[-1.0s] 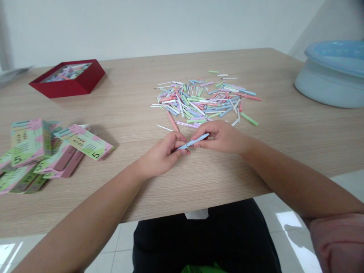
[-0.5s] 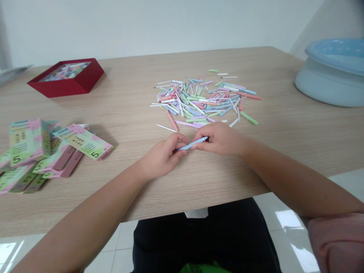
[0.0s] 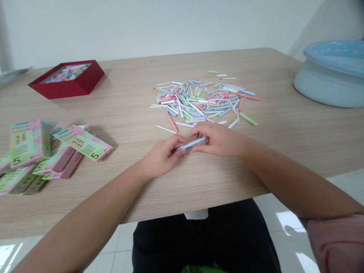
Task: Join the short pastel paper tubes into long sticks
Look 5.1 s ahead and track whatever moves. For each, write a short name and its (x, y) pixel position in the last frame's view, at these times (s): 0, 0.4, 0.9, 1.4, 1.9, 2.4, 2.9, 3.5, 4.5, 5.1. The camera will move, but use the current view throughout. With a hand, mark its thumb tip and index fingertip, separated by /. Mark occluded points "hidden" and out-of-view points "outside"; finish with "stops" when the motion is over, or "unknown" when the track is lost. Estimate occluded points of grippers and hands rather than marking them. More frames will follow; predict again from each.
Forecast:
left hand: (185, 152)/(187, 149) (184, 151)/(188, 145) (184, 152)/(187, 139) (188, 151)/(185, 147) (187, 147)/(185, 147) (187, 148)/(186, 150) (186, 147)/(185, 148) (186, 148)/(185, 149) (186, 147)/(185, 150) (186, 149)/(187, 151)
right hand: (193, 150)/(192, 141) (192, 144)/(195, 145) (194, 145)/(193, 146) (195, 146)/(193, 145) (196, 144)/(194, 145) (194, 147)/(196, 147) (195, 145)/(193, 144) (196, 146)/(194, 145) (193, 146)/(182, 138) (192, 147)/(197, 147)

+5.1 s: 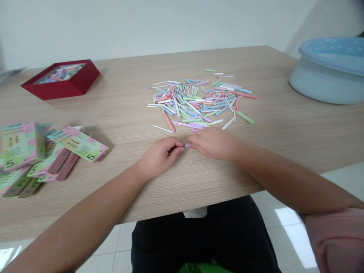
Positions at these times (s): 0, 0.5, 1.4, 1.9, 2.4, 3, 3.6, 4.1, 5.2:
light blue pen-like stick: (187, 146) (186, 144) (176, 141) (177, 145) (169, 137) (170, 141) (149, 138) (139, 141) (139, 141)
long lilac pen-like stick: (184, 124) (184, 124) (184, 124) (184, 124) (184, 124) (184, 124) (184, 124) (187, 129) (184, 138)
left hand: (182, 148)/(184, 150) (183, 148)/(184, 150) (163, 141)/(181, 135) (160, 139)/(182, 140) (158, 142)/(166, 130) (168, 145)/(169, 136) (148, 139)/(151, 136) (180, 143)/(184, 130) (179, 139)/(178, 138)
right hand: (188, 146)/(194, 147) (191, 146)/(190, 147) (194, 142)/(195, 140) (194, 143)/(194, 140) (203, 125)/(204, 125) (201, 127)/(203, 125) (198, 135)/(201, 129) (200, 138)/(198, 133) (204, 129)/(205, 131)

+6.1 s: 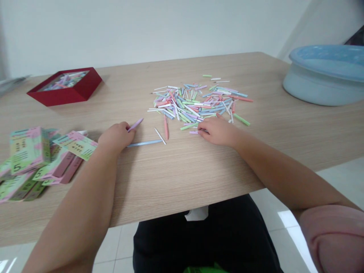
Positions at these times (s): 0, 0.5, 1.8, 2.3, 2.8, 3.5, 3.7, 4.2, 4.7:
short pink tube: hidden (208, 134) (184, 143) (179, 141) (199, 167) (179, 138) stops
short lilac tube: (197, 133) (199, 133) (199, 133) (199, 133) (206, 167) (185, 137) stops
left hand: (136, 129)/(130, 131) (142, 126)/(137, 122) (183, 150)/(181, 147) (179, 145)/(174, 152) (202, 167)/(201, 166) (178, 137)/(178, 136) (178, 138)/(177, 139) stops
right hand: (200, 132)/(201, 133) (213, 127)/(212, 129) (188, 147)/(184, 146) (206, 129)/(205, 130) (201, 134)/(199, 136) (195, 129)/(193, 127) (186, 124)/(187, 127) (186, 111)/(188, 113) (187, 104)/(188, 104)

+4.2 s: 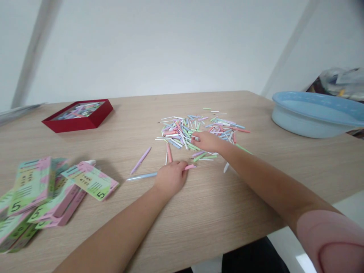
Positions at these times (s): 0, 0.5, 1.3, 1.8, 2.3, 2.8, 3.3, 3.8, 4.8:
right hand: (193, 141)/(194, 142) (193, 134)/(193, 133) (203, 126)/(204, 124) (202, 128)/(203, 125) (205, 116)/(209, 118) (211, 123)/(213, 124) (205, 121)/(207, 118) (206, 124)/(208, 122) unknown

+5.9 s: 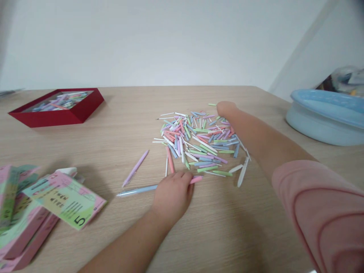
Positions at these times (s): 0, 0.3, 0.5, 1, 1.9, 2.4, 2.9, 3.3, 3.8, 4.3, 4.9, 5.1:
short pink tube: (196, 180) (195, 179) (194, 177) (204, 192) (198, 182) (202, 185) (202, 185) (204, 191) (212, 207) (210, 203) (195, 184) (195, 184)
thin white refill with dark tip: hidden (219, 105) (222, 151) (215, 190) (215, 186) (213, 185) (220, 181) (224, 179) (221, 196) (221, 197) (227, 190) (227, 190)
left hand: (193, 181)/(191, 183) (193, 181)/(195, 178) (195, 180)/(194, 173) (208, 198)/(209, 196) (197, 196)/(200, 188) (200, 197)/(201, 193) (203, 195)/(201, 192) (215, 200)/(212, 197) (229, 217)/(231, 224) (225, 213)/(226, 219) (209, 191)/(204, 192) (210, 191)/(204, 191)
right hand: (219, 111)/(219, 109) (220, 110)/(221, 111) (219, 153)/(220, 158) (217, 194)/(216, 194) (217, 191)/(218, 192) (218, 189)/(216, 186) (219, 186)/(215, 184) (216, 192)/(205, 178) (215, 217)/(197, 187) (214, 216)/(204, 204) (224, 194)/(229, 202) (224, 194)/(229, 202)

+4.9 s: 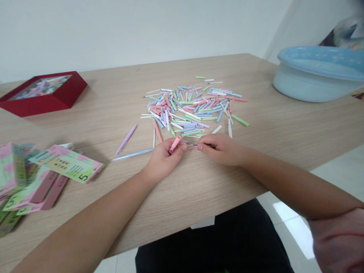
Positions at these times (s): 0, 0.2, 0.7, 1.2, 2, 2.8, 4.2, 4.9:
short pink tube: (175, 143) (175, 143) (176, 145) (177, 144) (178, 144) (181, 148) (185, 151) (186, 150)
thin white refill with dark tip: (202, 145) (203, 146) (202, 146) (202, 147) (202, 146) (193, 150) hidden hidden
left hand: (187, 147)/(184, 150) (187, 147)/(185, 150) (188, 148)/(187, 150) (188, 148)/(187, 149) (188, 148)/(187, 151) (192, 151)/(190, 154) (191, 154)/(191, 155) (188, 154)/(185, 159)
right hand: (199, 148)/(205, 154) (200, 149)/(205, 155) (200, 149)/(205, 155) (200, 150)/(203, 154) (201, 150)/(202, 154) (194, 154)/(189, 155) (197, 155)/(194, 154) (201, 153)/(193, 150)

